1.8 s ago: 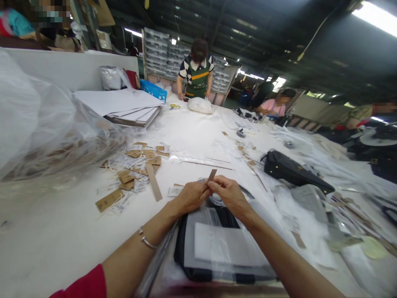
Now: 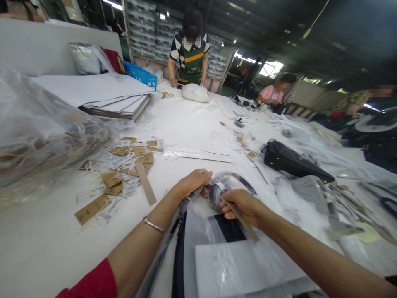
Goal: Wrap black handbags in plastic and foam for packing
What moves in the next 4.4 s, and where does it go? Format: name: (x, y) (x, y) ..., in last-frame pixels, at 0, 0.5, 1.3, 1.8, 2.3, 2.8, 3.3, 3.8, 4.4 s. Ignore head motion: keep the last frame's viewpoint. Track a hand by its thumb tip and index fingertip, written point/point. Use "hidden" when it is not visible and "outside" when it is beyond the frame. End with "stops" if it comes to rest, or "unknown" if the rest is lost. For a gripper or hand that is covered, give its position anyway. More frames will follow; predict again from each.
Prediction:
coiled strap in plastic wrap: (216, 196) (211, 193) (213, 193) (208, 192) (209, 195) (210, 200) stops
brown cardboard strip: (241, 219) (233, 216) (230, 207) (211, 192) (208, 173) (209, 179) (209, 181) (210, 182) (211, 186)
left hand: (217, 175)/(211, 181) (211, 176)/(212, 179) (207, 177)/(207, 175) (202, 167)/(205, 165) (205, 172)/(208, 168) (204, 168)/(205, 164) (205, 179)/(202, 178) (205, 180)/(204, 179) (212, 176)/(213, 169)
right hand: (222, 199)/(220, 200) (215, 196)/(215, 194) (215, 191)/(220, 187) (213, 207)/(208, 187) (209, 184)/(208, 185) (207, 183)/(209, 184) (208, 185)/(210, 187) (209, 184)/(210, 185) (211, 181)/(213, 182)

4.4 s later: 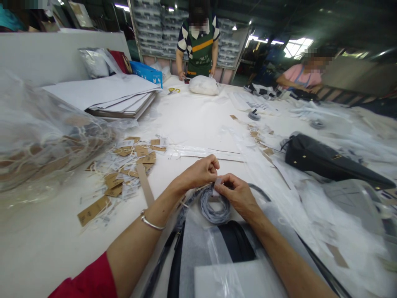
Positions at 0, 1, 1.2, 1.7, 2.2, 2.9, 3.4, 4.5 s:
left hand: (217, 179)/(218, 171) (218, 195)/(219, 185) (215, 195)/(215, 189) (218, 192)/(215, 184) (219, 193)/(217, 187) stops

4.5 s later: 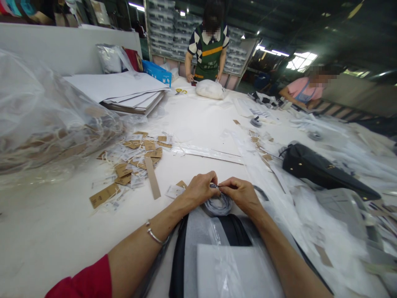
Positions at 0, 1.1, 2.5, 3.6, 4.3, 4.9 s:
right hand: (220, 187)/(219, 187) (220, 191)/(220, 190) (234, 195)/(232, 184) (223, 187)/(223, 188) (222, 180)/(224, 184) (217, 177)/(219, 182)

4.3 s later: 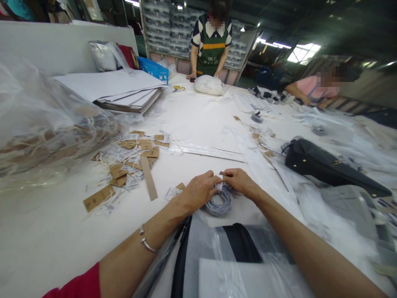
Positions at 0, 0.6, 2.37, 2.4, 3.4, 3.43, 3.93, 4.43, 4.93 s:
left hand: (217, 190)/(222, 185) (215, 190)/(219, 188) (216, 190)/(221, 183) (216, 190)/(221, 183) (214, 186)/(213, 179) (214, 186)/(213, 180) (213, 188)/(216, 182) (213, 191)/(217, 186) (211, 190)/(216, 185)

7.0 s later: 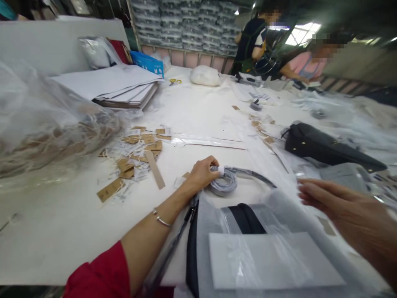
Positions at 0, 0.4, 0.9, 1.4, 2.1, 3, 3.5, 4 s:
left hand: (218, 172)/(219, 168) (219, 171)/(219, 167) (216, 172)/(219, 168) (216, 173)/(219, 168) (217, 171)/(217, 165) (222, 175)/(221, 166) (210, 149)/(208, 145) (195, 167)/(191, 164)
right hand: (308, 189)/(304, 184) (221, 169)/(226, 163) (224, 175)/(228, 172) (224, 177)/(226, 177) (224, 165)/(216, 160) (219, 164)/(215, 164) (321, 143)/(321, 144) (352, 229)/(330, 226)

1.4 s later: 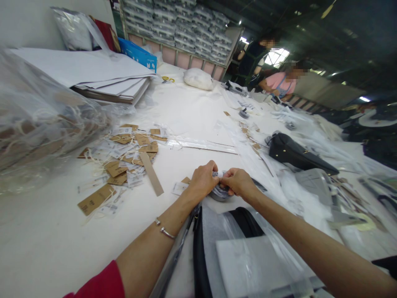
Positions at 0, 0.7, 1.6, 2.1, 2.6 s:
left hand: (214, 178)/(217, 173) (215, 176)/(215, 170) (222, 180)/(221, 171) (212, 154)/(209, 150) (202, 173)/(193, 169)
right hand: (222, 182)/(224, 182) (222, 171)/(214, 165) (222, 170)/(215, 169) (307, 153)/(306, 155) (323, 223)/(307, 222)

